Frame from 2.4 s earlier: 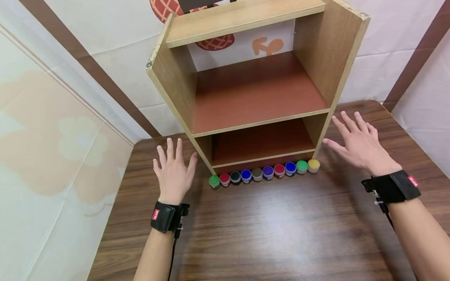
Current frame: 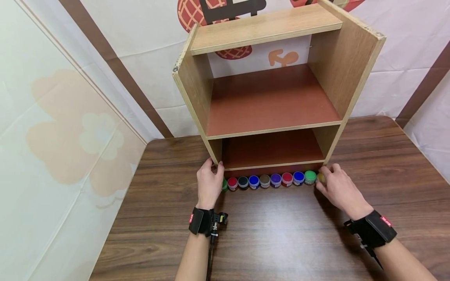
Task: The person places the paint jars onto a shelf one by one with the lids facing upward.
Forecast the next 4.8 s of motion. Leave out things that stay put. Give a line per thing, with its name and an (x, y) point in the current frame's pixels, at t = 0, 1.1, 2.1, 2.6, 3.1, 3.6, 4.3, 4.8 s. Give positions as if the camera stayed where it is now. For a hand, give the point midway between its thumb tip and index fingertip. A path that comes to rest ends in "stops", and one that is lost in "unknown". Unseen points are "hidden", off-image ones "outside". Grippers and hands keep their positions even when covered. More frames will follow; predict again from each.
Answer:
yellow-lidded paint jar: (322, 178) (323, 180) (313, 176) (287, 167) (250, 154) (226, 137) (214, 126) (213, 124)
right hand: (309, 177) (311, 182) (301, 177) (275, 169) (237, 156) (211, 140) (197, 129) (197, 126)

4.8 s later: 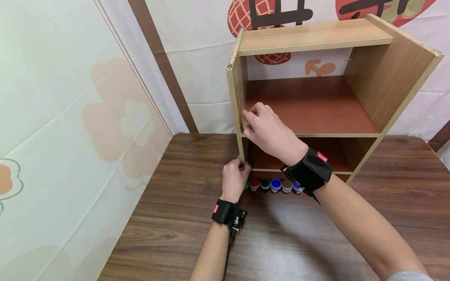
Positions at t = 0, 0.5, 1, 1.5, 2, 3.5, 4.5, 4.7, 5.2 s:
light green-lidded paint jar: (336, 187) (336, 187) (336, 187) (336, 187) (336, 187) (334, 188) (338, 196) stops
right hand: (237, 121) (238, 121) (239, 121) (267, 129) (314, 162) (323, 186) (324, 195) stops

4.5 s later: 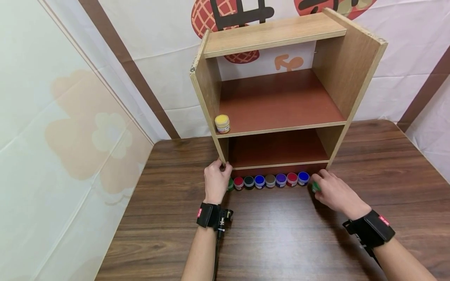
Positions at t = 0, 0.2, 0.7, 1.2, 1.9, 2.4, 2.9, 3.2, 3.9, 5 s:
light green-lidded paint jar: (316, 187) (316, 187) (316, 186) (314, 182) (299, 171) (280, 159) (264, 143) (257, 134) (251, 123) (249, 120)
right hand: (304, 187) (303, 187) (304, 186) (303, 184) (286, 173) (267, 160) (250, 143) (243, 134) (238, 122) (235, 119)

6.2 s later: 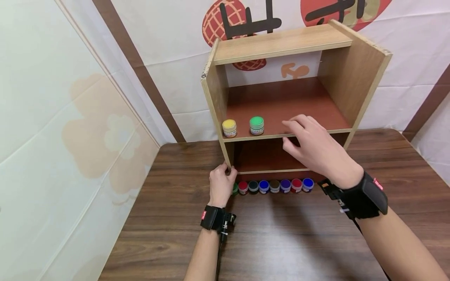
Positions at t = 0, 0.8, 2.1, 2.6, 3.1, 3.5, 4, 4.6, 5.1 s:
blue-lidded paint jar: (307, 184) (307, 184) (309, 188) (309, 188) (309, 186) (308, 183) (304, 176) (297, 160) (293, 147)
right hand: (275, 132) (303, 182) (297, 188) (296, 188) (297, 186) (296, 182) (291, 177) (284, 159) (279, 146)

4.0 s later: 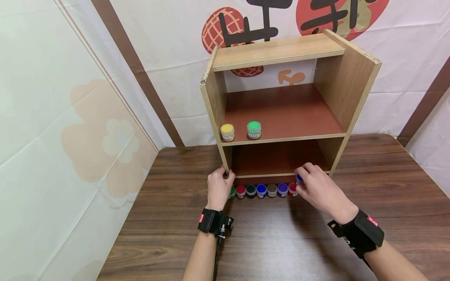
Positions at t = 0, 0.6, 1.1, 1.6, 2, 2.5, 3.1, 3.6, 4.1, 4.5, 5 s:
blue-lidded paint jar: (300, 179) (293, 163) (289, 150) (286, 140) (282, 134) (280, 130) stops
right hand: (288, 180) (280, 162) (275, 149) (271, 139) (269, 133) (268, 130) (266, 128) (266, 128) (266, 128) (271, 130) (275, 143)

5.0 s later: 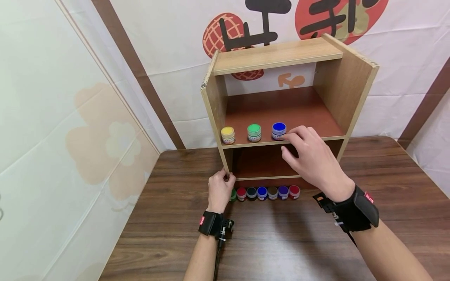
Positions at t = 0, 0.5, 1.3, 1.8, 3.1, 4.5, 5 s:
red-lidded paint jar: (295, 192) (295, 192) (293, 194) (296, 195) (299, 196) (301, 179) (304, 167)
right hand: (275, 145) (280, 178) (282, 196) (285, 196) (288, 196) (288, 179) (291, 165)

